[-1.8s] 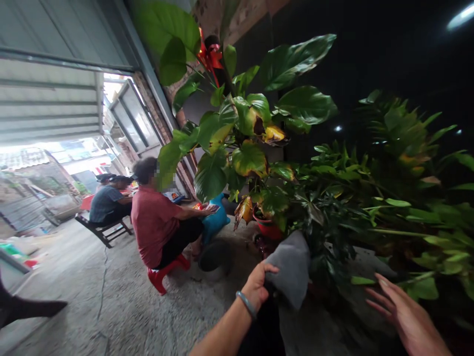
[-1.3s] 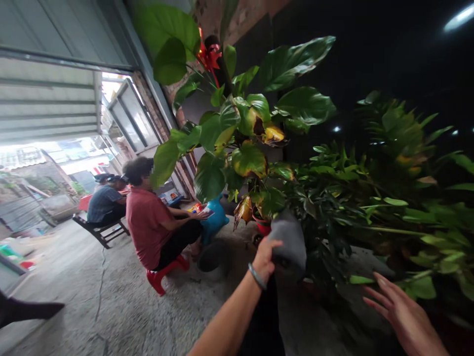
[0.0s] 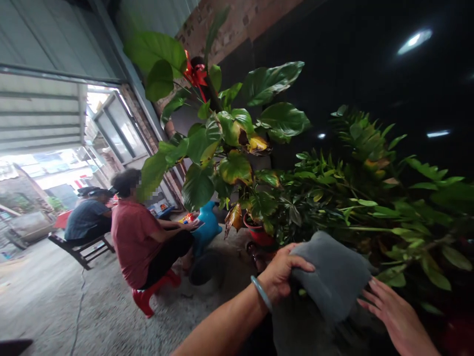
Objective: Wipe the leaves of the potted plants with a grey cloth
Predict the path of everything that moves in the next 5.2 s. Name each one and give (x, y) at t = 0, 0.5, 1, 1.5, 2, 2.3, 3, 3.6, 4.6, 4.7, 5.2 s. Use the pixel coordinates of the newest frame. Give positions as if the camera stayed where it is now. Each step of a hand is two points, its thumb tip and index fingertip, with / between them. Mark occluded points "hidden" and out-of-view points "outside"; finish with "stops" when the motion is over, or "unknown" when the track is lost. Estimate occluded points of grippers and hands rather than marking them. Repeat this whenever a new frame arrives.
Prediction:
grey cloth: (333, 274) (330, 266) (329, 257) (325, 240) (323, 219) (321, 278) (306, 236) (294, 246) (312, 313) (310, 315) (280, 260)
left hand: (312, 263)/(309, 244) (318, 260)/(311, 241) (324, 255)/(314, 235) (321, 250)/(310, 226) (319, 235)/(306, 213) (310, 280)/(305, 250) (289, 249)/(286, 222) (275, 261)/(274, 233) (297, 318)/(293, 288) (294, 321)/(291, 290) (262, 271)/(261, 244)
right hand: (366, 278)/(365, 277) (369, 279)/(365, 278) (365, 277)/(365, 277) (363, 278)/(364, 277) (360, 278)/(366, 277) (368, 282)/(368, 280) (364, 281)/(367, 278) (359, 280)/(363, 277) (358, 283)/(362, 279) stops

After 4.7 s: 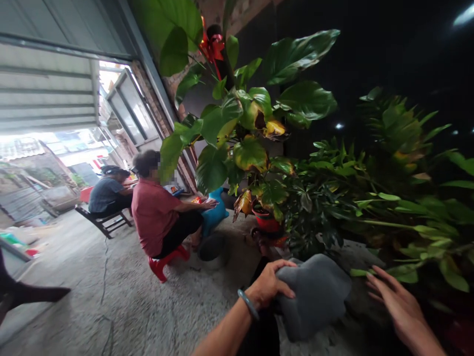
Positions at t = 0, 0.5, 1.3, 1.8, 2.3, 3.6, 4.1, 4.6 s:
grey cloth: (315, 295) (290, 244) (286, 217) (295, 202) (335, 207) (335, 218) (329, 233) (312, 241)
left hand: (299, 298)/(297, 272) (272, 252)/(271, 228) (279, 227)/(277, 219) (278, 219)/(274, 204) (309, 216)/(305, 192) (326, 242)/(315, 216) (310, 245)/(304, 220) (293, 246)/(292, 223)

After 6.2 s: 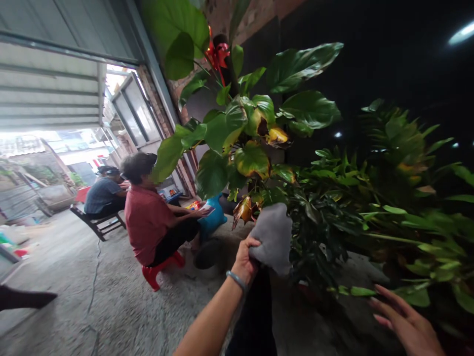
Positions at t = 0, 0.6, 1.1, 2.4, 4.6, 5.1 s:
grey cloth: hidden (309, 279) (345, 274) (343, 278) (319, 306) (325, 293)

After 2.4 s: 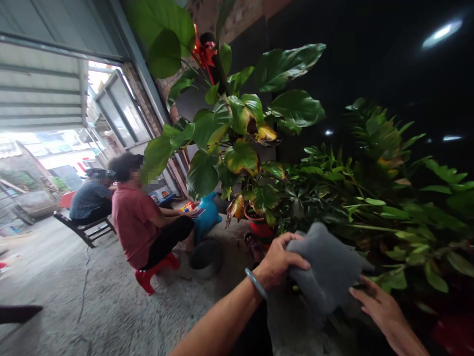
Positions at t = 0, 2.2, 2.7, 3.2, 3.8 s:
grey cloth: (328, 267) (308, 296) (313, 283) (311, 251) (288, 291)
left hand: (311, 266)/(302, 245) (289, 288)/(290, 267) (301, 279)/(298, 260) (301, 256)/(294, 236) (273, 291)/(271, 272)

